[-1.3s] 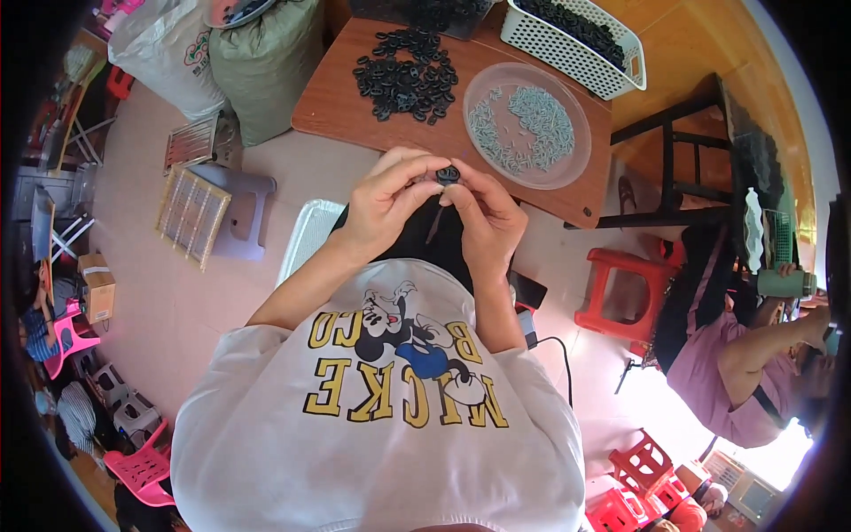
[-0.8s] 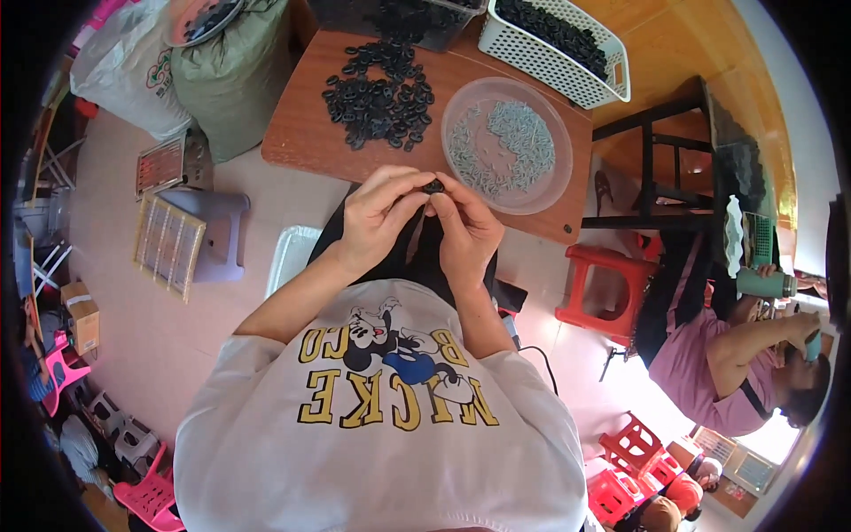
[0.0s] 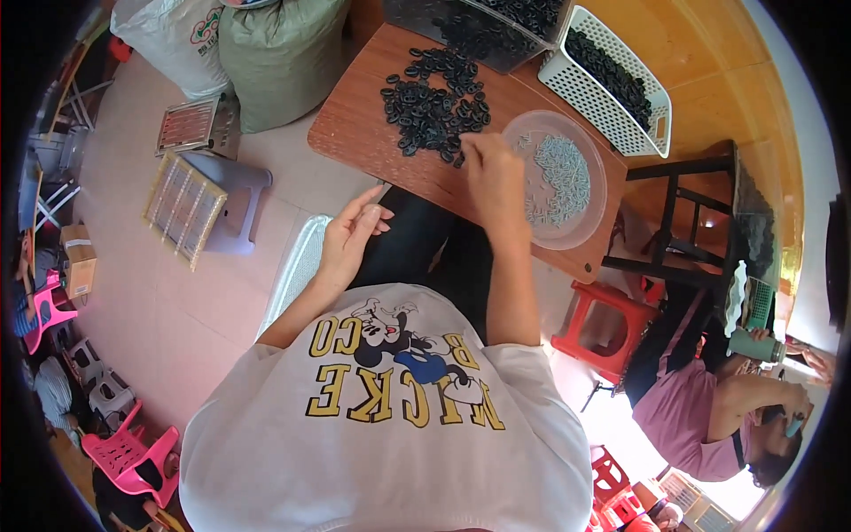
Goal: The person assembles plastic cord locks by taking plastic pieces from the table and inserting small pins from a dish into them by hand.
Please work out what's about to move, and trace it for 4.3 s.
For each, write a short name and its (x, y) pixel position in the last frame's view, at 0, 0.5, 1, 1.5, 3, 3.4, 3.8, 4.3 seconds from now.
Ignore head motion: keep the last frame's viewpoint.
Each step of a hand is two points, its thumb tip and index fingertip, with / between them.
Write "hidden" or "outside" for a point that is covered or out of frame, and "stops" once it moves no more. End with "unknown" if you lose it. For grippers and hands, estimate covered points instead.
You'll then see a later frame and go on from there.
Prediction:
black plastic cord lock piece: hidden hidden (434, 151) (474, 259) (535, 228) (523, 228) (525, 233) (515, 229)
left hand: (375, 211)/(381, 189) (369, 216)/(378, 201) (374, 210)/(385, 202) (507, 179)/(511, 173) (517, 211)/(523, 203) (513, 216)/(518, 201) (517, 228)/(522, 210) (504, 223)/(507, 203)
right hand: (469, 145)/(469, 136) (445, 154)/(452, 146) (440, 158)/(444, 148) (478, 264)/(476, 258) (539, 236)/(542, 224) (528, 235)/(532, 226) (526, 243)/(529, 235) (516, 239)/(522, 232)

